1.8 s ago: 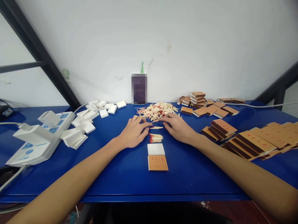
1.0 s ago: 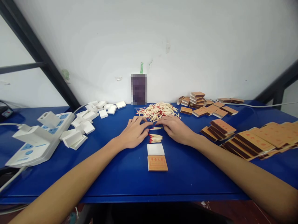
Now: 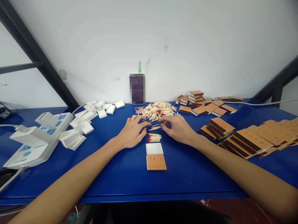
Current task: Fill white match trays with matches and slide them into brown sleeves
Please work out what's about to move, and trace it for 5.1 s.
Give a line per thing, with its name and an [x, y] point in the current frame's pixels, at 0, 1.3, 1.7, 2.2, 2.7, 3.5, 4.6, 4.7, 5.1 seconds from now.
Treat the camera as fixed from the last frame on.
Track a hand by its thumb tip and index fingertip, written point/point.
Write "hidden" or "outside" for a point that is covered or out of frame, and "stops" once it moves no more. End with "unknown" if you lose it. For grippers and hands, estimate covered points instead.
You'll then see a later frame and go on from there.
right hand: [162, 125]/[157, 123] [162, 126]/[156, 124] [160, 128]/[155, 129] [170, 118]/[166, 117] [170, 118]/[168, 118] [168, 119]/[167, 120] [157, 125]/[154, 127] [158, 125]/[154, 127] [158, 124]/[155, 124]

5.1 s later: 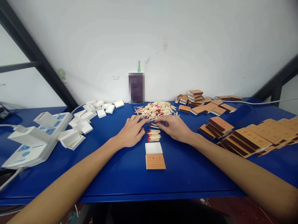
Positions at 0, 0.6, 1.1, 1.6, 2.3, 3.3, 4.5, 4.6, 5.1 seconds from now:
left hand: [143, 128]/[151, 121] [147, 130]/[153, 126] [146, 130]/[152, 129] [146, 129]/[151, 125] [145, 129]/[152, 128] [155, 140]/[156, 129] [148, 131]/[153, 127] stops
right hand: [158, 123]/[154, 123] [168, 121]/[169, 124] [166, 117]/[167, 121] [157, 125]/[156, 128] [164, 120]/[159, 120] [161, 123]/[157, 123] [165, 119]/[166, 123] [165, 119]/[166, 122] [164, 118]/[161, 118]

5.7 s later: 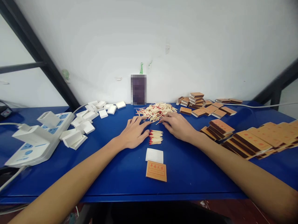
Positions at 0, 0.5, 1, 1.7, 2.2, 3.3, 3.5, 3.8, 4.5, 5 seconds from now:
left hand: [149, 130]/[152, 123] [151, 131]/[152, 123] [156, 129]/[158, 124] [151, 119]/[149, 115] [148, 114]/[147, 114] [158, 120]/[158, 122] [148, 118]/[144, 127] [141, 120]/[142, 120] [142, 123]/[146, 121] [146, 127]/[152, 123]
right hand: [163, 122]/[160, 123] [165, 122]/[163, 123] [164, 120]/[167, 125] [158, 123]/[164, 124] [164, 123]/[165, 125] [158, 120]/[157, 120] [161, 124]/[160, 126] [160, 125]/[157, 124] [172, 117]/[168, 116] [171, 119]/[169, 120]

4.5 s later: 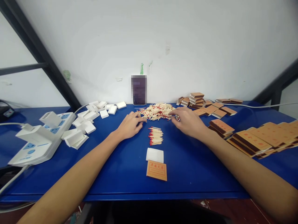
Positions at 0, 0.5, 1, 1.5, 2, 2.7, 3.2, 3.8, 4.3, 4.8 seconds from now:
left hand: [142, 123]/[147, 121] [146, 127]/[152, 123] [148, 128]/[152, 121] [148, 128]/[153, 122] [147, 128]/[153, 122] [145, 126]/[149, 119] [145, 124]/[147, 121] [148, 120]/[147, 121] [141, 117]/[140, 119] [154, 123]/[154, 125]
right hand: [172, 117]/[168, 116] [172, 119]/[170, 120] [170, 119]/[170, 122] [173, 116]/[172, 120] [172, 122]/[170, 124] [157, 123]/[153, 125] [156, 121]/[148, 122] [157, 120]/[149, 123] [158, 122]/[151, 124] [163, 127]/[158, 130]

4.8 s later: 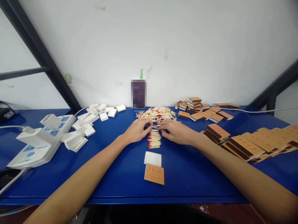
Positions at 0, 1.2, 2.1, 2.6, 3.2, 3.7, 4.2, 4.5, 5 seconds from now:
white match tray: [153, 159] [153, 159] [153, 159] [153, 160] [154, 150] stops
bunch of red-tipped matches: [154, 139] [154, 139] [153, 143] [153, 136] [155, 133] [154, 149] stops
left hand: [153, 127]/[153, 129] [153, 131]/[154, 133] [146, 155]/[145, 149] [150, 158]/[145, 150] [145, 144]/[143, 147] [153, 163]/[146, 147] [151, 156]/[147, 148] [150, 150]/[149, 147] [148, 145]/[148, 148]
right hand: [161, 131]/[157, 133] [173, 119]/[169, 123] [154, 153]/[148, 135] [155, 139]/[150, 136] [158, 134]/[154, 132] [156, 152]/[150, 153] [155, 151]/[151, 148] [162, 147]/[157, 144] [159, 150]/[160, 150]

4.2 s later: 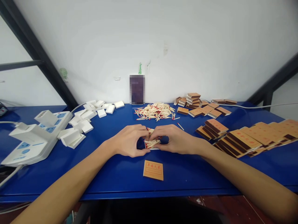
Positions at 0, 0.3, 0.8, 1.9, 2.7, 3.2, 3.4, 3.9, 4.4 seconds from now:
left hand: [150, 151]/[146, 143] [149, 145]/[147, 143] [146, 141]/[146, 143] [147, 142]/[151, 145] [154, 149]/[150, 146] [155, 149]/[155, 149] [155, 149]/[156, 148] [154, 150]/[161, 150] [153, 150]/[149, 143]
right hand: [154, 146]/[150, 144] [160, 142]/[155, 139] [157, 145]/[159, 146] [157, 146]/[159, 146] [155, 144]/[156, 143] [157, 139]/[155, 141] [155, 140]/[155, 142] [160, 136]/[154, 130] [154, 133]/[149, 134]

